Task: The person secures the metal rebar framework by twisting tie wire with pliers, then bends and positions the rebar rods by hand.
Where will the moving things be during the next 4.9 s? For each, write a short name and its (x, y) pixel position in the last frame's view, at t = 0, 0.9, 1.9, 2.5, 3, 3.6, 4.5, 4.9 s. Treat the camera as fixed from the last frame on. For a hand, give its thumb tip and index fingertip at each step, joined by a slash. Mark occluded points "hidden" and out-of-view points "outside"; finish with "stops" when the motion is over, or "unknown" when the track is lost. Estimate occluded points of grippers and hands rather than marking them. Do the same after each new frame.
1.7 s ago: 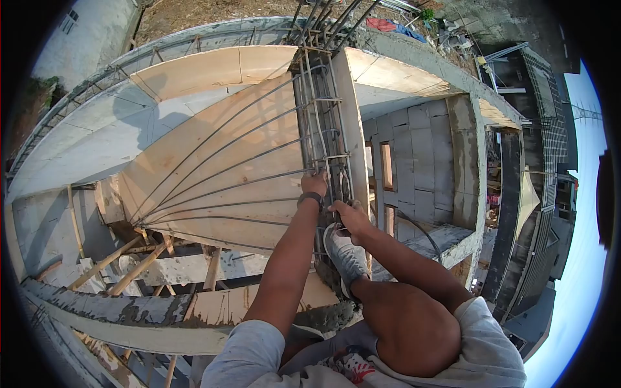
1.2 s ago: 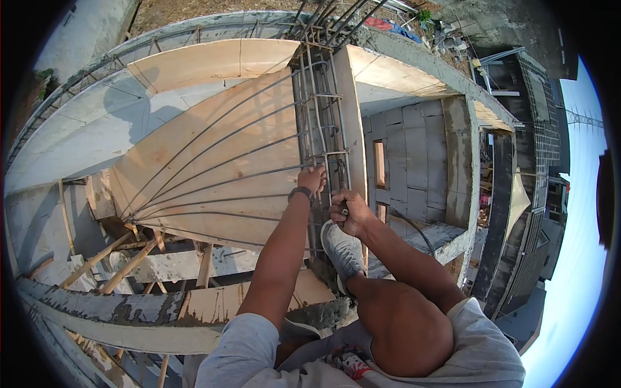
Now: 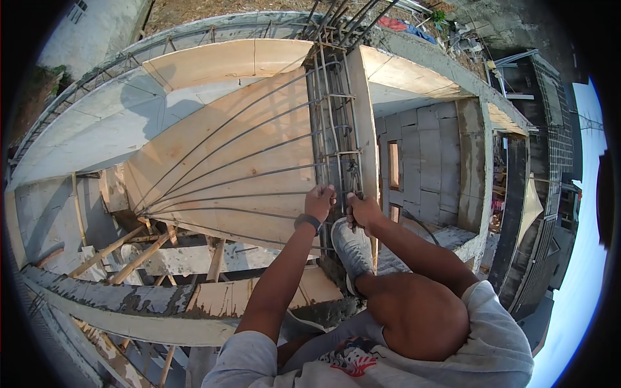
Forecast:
left hand: (332, 184)/(334, 191) (328, 184)/(336, 192) (333, 190)/(335, 183) (329, 188)/(334, 183) (331, 188)/(338, 187) (343, 180)/(345, 187) (341, 201)/(338, 202) (339, 198)/(341, 200)
right hand: (350, 193)/(349, 204) (350, 189)/(347, 201) (352, 194)/(346, 193) (351, 190)/(347, 197) (357, 185)/(349, 197) (350, 204)/(361, 199) (360, 195)/(359, 197) (343, 189)/(344, 199)

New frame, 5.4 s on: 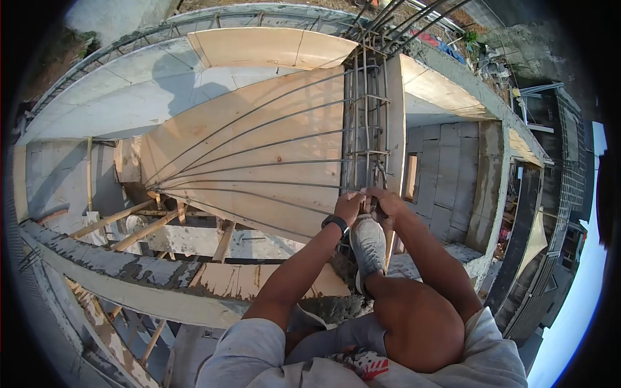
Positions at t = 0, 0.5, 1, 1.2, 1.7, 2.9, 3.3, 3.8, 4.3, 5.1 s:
metal pliers: (377, 181) (372, 161) (377, 178) (379, 188) (382, 186) (381, 203) (389, 205) (388, 196) (383, 198) (388, 188)
left hand: (362, 194)/(365, 197) (347, 190)/(341, 189) (352, 200)/(347, 199) (358, 198)/(357, 200) (356, 200)/(357, 201) (364, 191)/(365, 190) (374, 192)/(385, 181) (364, 174)/(371, 172) (339, 171)/(338, 170) (359, 182)/(358, 181)
right hand: (367, 186)/(368, 197) (382, 186)/(386, 185) (376, 189)/(379, 198) (375, 180)/(371, 186) (374, 198)/(380, 207) (385, 219)/(377, 224) (397, 221)/(384, 227) (400, 220)/(375, 211) (384, 219)/(396, 213) (384, 202)/(388, 197)

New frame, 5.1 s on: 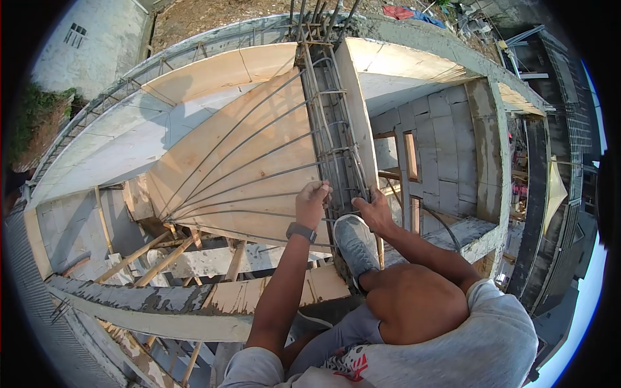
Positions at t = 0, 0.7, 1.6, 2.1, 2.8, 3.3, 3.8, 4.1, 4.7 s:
metal pliers: (361, 184) (352, 186) (351, 182) (351, 181) (348, 188) (346, 190) (338, 206) (351, 200) (331, 186)
left hand: (326, 186)/(327, 184) (350, 188)/(352, 188) (347, 187)/(349, 187) (345, 188)/(347, 188) (348, 186)/(350, 187) (330, 182)/(333, 182) (326, 190)/(328, 191) (331, 194)/(332, 195) (316, 197)/(319, 197)
right hand: (358, 200)/(364, 192) (351, 198)/(350, 202) (352, 196)/(349, 200) (351, 192)/(349, 197) (345, 194)/(349, 203) (344, 183)/(337, 193) (334, 196)/(336, 201) (346, 184)/(346, 191) (330, 202)/(325, 212)

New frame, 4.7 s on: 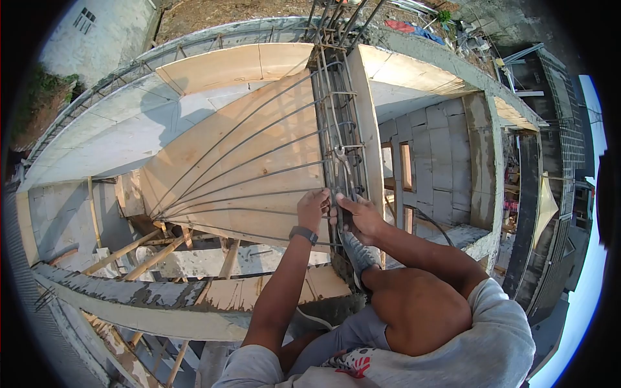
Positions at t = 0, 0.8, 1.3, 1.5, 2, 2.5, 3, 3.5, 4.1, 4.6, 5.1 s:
metal pliers: (343, 177) (364, 170) (363, 163) (365, 155) stops
thin tie wire: (327, 197) (343, 174) (342, 170) (347, 161) (358, 155) (356, 119) hidden hidden hidden hidden hidden
left hand: (324, 190)/(326, 191) (352, 173)/(351, 172) (350, 169)/(348, 168) (351, 161)/(348, 159) (347, 146)/(350, 147) (351, 128)/(350, 124) (341, 108)/(347, 107) (334, 100)/(349, 108) (334, 107)/(340, 118) (334, 101)/(344, 111) (337, 100)/(344, 106)
right hand: (342, 192)/(336, 203) (362, 200)/(375, 191) (363, 201)/(376, 192) (362, 175)/(371, 174) (364, 164)/(364, 168) (369, 113)/(369, 112) (354, 112)/(354, 111) (355, 118)/(355, 112) (356, 108)/(362, 109) (354, 103)/(360, 105) (349, 110)/(356, 114)

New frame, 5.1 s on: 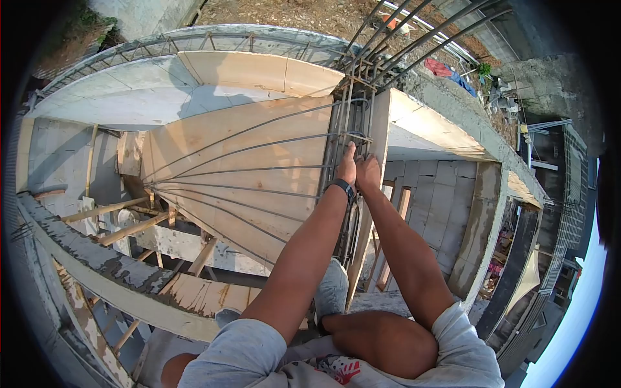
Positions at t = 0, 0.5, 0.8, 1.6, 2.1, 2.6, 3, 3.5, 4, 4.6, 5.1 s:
left hand: (350, 142)/(356, 148) (348, 141)/(353, 149) (344, 140)/(353, 148) (349, 141)/(352, 151) (347, 144)/(354, 149) (335, 146)/(337, 145) (334, 148)/(348, 152) (336, 146)/(349, 154) (338, 143)/(346, 150) (343, 145)/(348, 154) (347, 149)/(356, 155)

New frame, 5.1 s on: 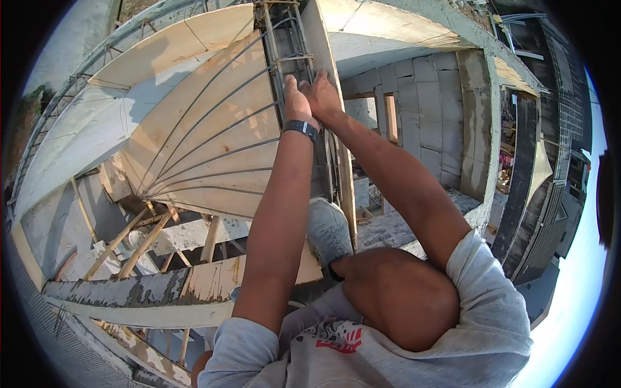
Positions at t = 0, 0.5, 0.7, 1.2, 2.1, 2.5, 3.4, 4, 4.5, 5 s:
left hand: (286, 76)/(303, 78) (271, 93)/(305, 81) (272, 94)/(309, 82) (275, 91)/(304, 82) (274, 89)/(300, 79) (281, 87)/(303, 81) (282, 87)/(304, 83) (285, 85)/(305, 84) (276, 84)/(304, 86) (274, 83)/(298, 82)
right hand: (303, 83)/(317, 83) (305, 84)/(316, 88) (305, 84)/(318, 86) (307, 90)/(317, 85) (308, 74)/(312, 87) (313, 66)/(316, 93) (308, 77)/(310, 92) (303, 87)/(319, 86) (305, 83)/(317, 80) (310, 70)/(318, 90)

